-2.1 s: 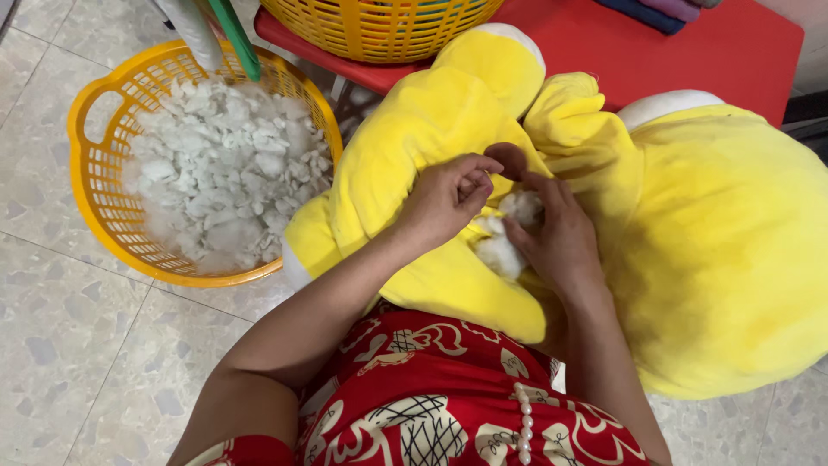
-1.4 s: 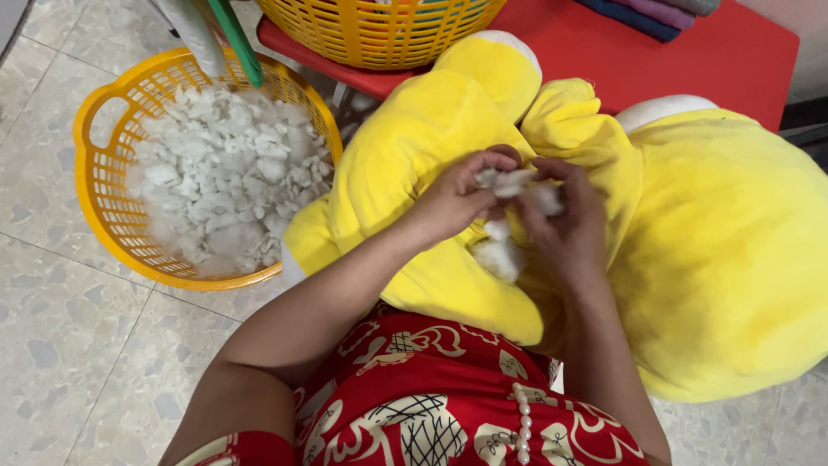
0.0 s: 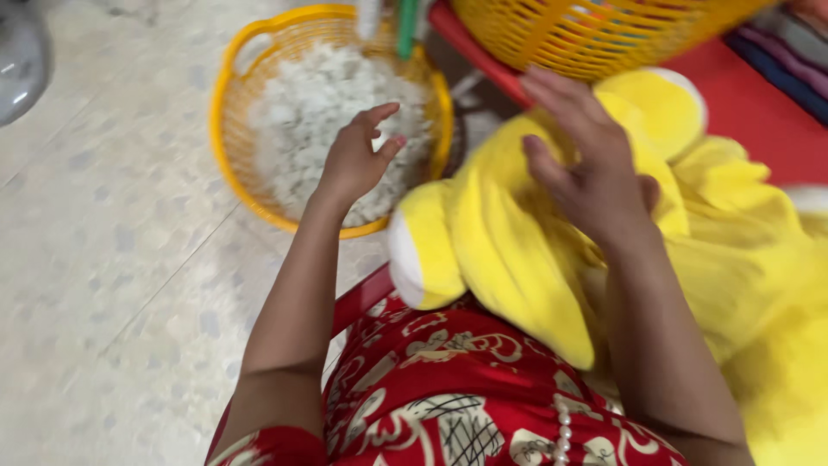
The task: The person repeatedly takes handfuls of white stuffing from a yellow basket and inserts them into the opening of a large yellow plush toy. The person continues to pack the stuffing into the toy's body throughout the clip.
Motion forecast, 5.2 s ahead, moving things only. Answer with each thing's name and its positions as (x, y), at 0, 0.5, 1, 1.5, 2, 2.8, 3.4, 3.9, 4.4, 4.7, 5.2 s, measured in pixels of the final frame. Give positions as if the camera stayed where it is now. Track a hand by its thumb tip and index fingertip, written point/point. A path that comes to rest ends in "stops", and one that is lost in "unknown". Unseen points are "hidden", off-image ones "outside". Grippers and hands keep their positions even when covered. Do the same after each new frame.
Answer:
large yellow plush toy: (699, 259) (736, 301) (711, 299) (711, 281) (713, 245) (713, 245) (713, 245) (713, 245) (713, 245) (748, 262) (742, 263)
white stuffing clump: hidden (630, 292) (617, 259) (607, 252) (672, 279) (473, 113) (571, 156) (429, 87) hidden hidden hidden
left hand: (402, 141)/(396, 104) (631, 277)/(644, 238) (619, 268)/(625, 233) (603, 259)/(606, 241) (582, 218)/(578, 210) (367, 135)/(342, 93) (567, 169)/(575, 132) (430, 105)/(414, 73) (453, 101)/(455, 80) (636, 273)/(647, 252) (621, 238)/(632, 184)
right hand: (531, 147)/(532, 90) (615, 319)/(650, 256) (596, 277)/(658, 215) (606, 271)/(623, 260) (676, 293)/(698, 289) (467, 126)/(471, 101) (567, 172)/(583, 140) (546, 141)/(545, 107) (590, 182)/(587, 172) (664, 251)/(662, 212) (653, 231)/(652, 196)

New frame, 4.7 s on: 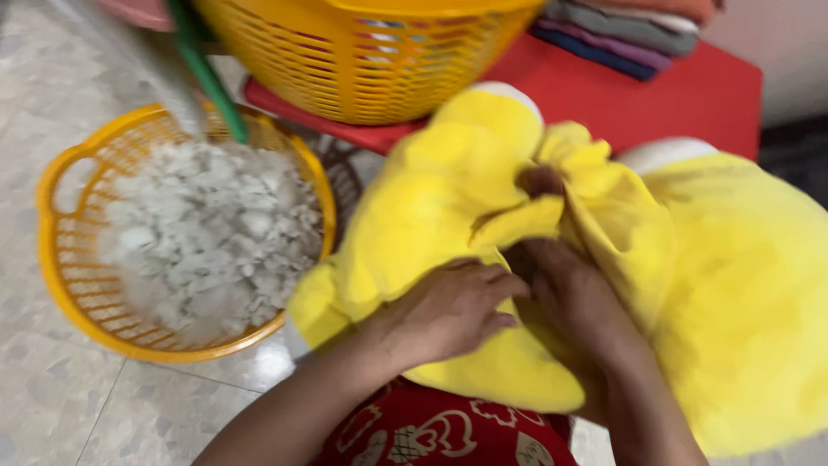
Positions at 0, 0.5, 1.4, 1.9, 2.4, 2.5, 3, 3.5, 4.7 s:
large yellow plush toy: (615, 252) (614, 247) (621, 278) (622, 303) (647, 313) (647, 313) (647, 313) (631, 324) (484, 407)
white stuffing clump: hidden (496, 232) (527, 262) (519, 297) (546, 287) (548, 283) (547, 288) (518, 300) (290, 190)
left hand: (510, 320)/(516, 292) (496, 274)/(489, 217) (511, 276)/(524, 218) (505, 304)/(510, 268) (500, 286)/(503, 279) (503, 284)/(503, 278) (503, 299)/(502, 281) (500, 327)/(500, 301) (150, 215)/(131, 200)
right hand: (534, 281)/(519, 243) (528, 249)/(515, 215) (528, 286)/(522, 256) (526, 326)/(528, 281) (554, 287)/(551, 275) (563, 284)/(562, 272) (558, 289)/(556, 281) (525, 300)/(524, 288) (272, 217)/(273, 200)

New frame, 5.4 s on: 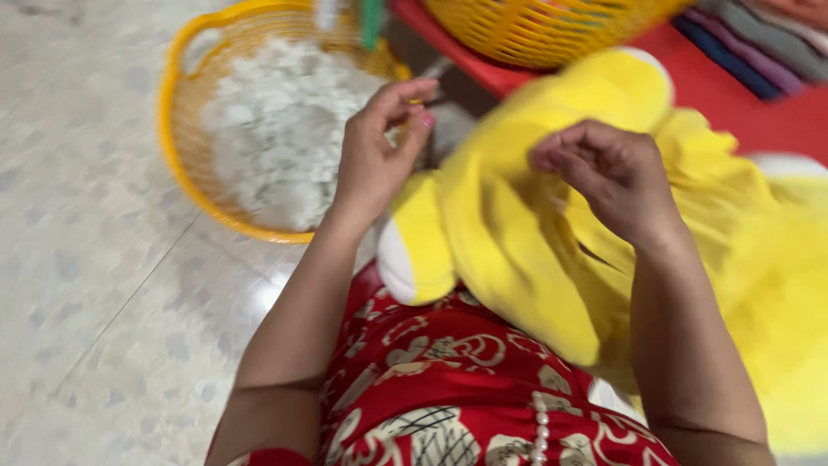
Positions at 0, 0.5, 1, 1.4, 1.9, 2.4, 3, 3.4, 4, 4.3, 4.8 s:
large yellow plush toy: (699, 246) (794, 281) (741, 260) (717, 255) (785, 293) (766, 283) (680, 238) (743, 245) (733, 243) (738, 248) (738, 248)
white stuffing clump: hidden hidden hidden (607, 199) (633, 223) (636, 229) (579, 232) (626, 223) (648, 242) (647, 236) (640, 228)
left hand: (430, 123)/(429, 90) (592, 269)/(594, 221) (588, 224)/(587, 180) (587, 179)/(583, 180) (618, 234)/(621, 213) (621, 238)/(648, 209) (547, 241)/(556, 210) (571, 220)/(565, 210) (599, 245)/(623, 209) (609, 232)/(626, 194) (595, 219)/(604, 190)
right hand: (551, 157)/(541, 146) (650, 248)/(656, 198) (611, 212)/(618, 187) (598, 220)/(624, 185) (644, 247)/(643, 215) (637, 247)/(642, 226) (599, 268)/(605, 238) (673, 290)/(709, 252) (674, 277)/(689, 236) (666, 266)/(695, 220) (669, 271)/(708, 211)

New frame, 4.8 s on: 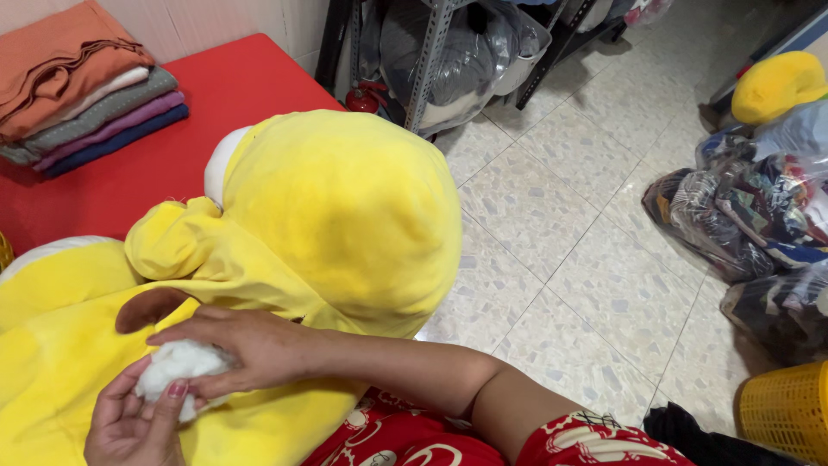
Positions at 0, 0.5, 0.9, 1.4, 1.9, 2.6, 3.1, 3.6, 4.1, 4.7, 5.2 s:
white stuffing clump: (181, 370) (178, 367) (171, 370) (187, 295) (137, 344) outside hidden hidden hidden hidden hidden
white stuffing clump: hidden hidden hidden (199, 336) (199, 336) (199, 336) (199, 336) (199, 336) (200, 328) (198, 319) outside
left hand: (177, 387)/(151, 367) (176, 389)/(142, 354) (158, 386)/(138, 375) (88, 405)/(70, 405) (107, 401)/(72, 380) outside outside outside/(3, 464) (157, 383)/(130, 371) (89, 409)/(78, 419) outside
right hand: (197, 398)/(155, 343) (183, 382)/(150, 351) (186, 375)/(154, 351) (201, 303)/(176, 282) (162, 349)/(114, 321) outside outside (109, 403)/(34, 371) (182, 373)/(159, 329) (219, 320)/(213, 312) outside

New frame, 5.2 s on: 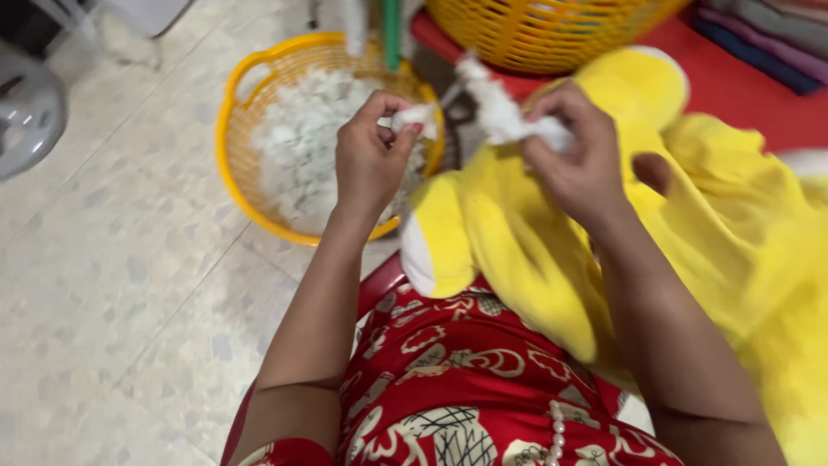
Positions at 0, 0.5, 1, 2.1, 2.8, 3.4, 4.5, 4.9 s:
large yellow plush toy: (692, 246) (692, 246) (692, 246) (692, 246) (692, 246) (746, 271) (748, 281) (754, 277)
white stuffing clump: (502, 114) (388, 130) (391, 144) hidden hidden hidden hidden hidden
left hand: (417, 128)/(408, 111) (362, 136)/(355, 134) (373, 146)/(370, 132) (369, 181)/(333, 138) (511, 164)/(525, 126) (607, 280)/(616, 247) (630, 272)/(652, 247) (648, 272)/(658, 262)
right hand: (531, 141)/(533, 125) (398, 134)/(398, 125) (393, 150)/(386, 126) (387, 172)/(380, 118) (535, 188)/(528, 151) (665, 280)/(672, 243) (649, 282)/(653, 262) (662, 279)/(673, 272)

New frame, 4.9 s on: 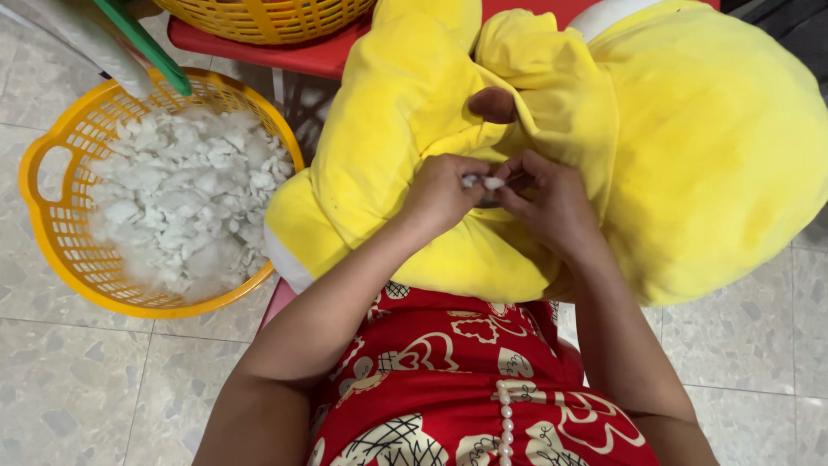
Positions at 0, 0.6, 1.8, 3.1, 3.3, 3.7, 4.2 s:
large yellow plush toy: (569, 149) (551, 161) (540, 177) (567, 150) (556, 152) (568, 156) (549, 165)
small white stuffing tuft: (484, 183) (481, 177) (309, 135) hidden hidden hidden hidden
white stuffing clump: hidden hidden hidden (476, 171) (463, 177) (492, 167) (474, 149)
left hand: (489, 188)/(495, 174) (492, 175)/(497, 161) (322, 140)/(318, 131) (454, 205)/(447, 165) (445, 215)/(439, 158) (476, 217)/(456, 150) (458, 168)/(448, 132)
right hand: (497, 192)/(503, 181) (503, 186)/(509, 142) (466, 178)/(448, 139) (488, 206)/(479, 148) (476, 212)/(460, 163) (495, 187)/(487, 168) (509, 158)/(503, 151)

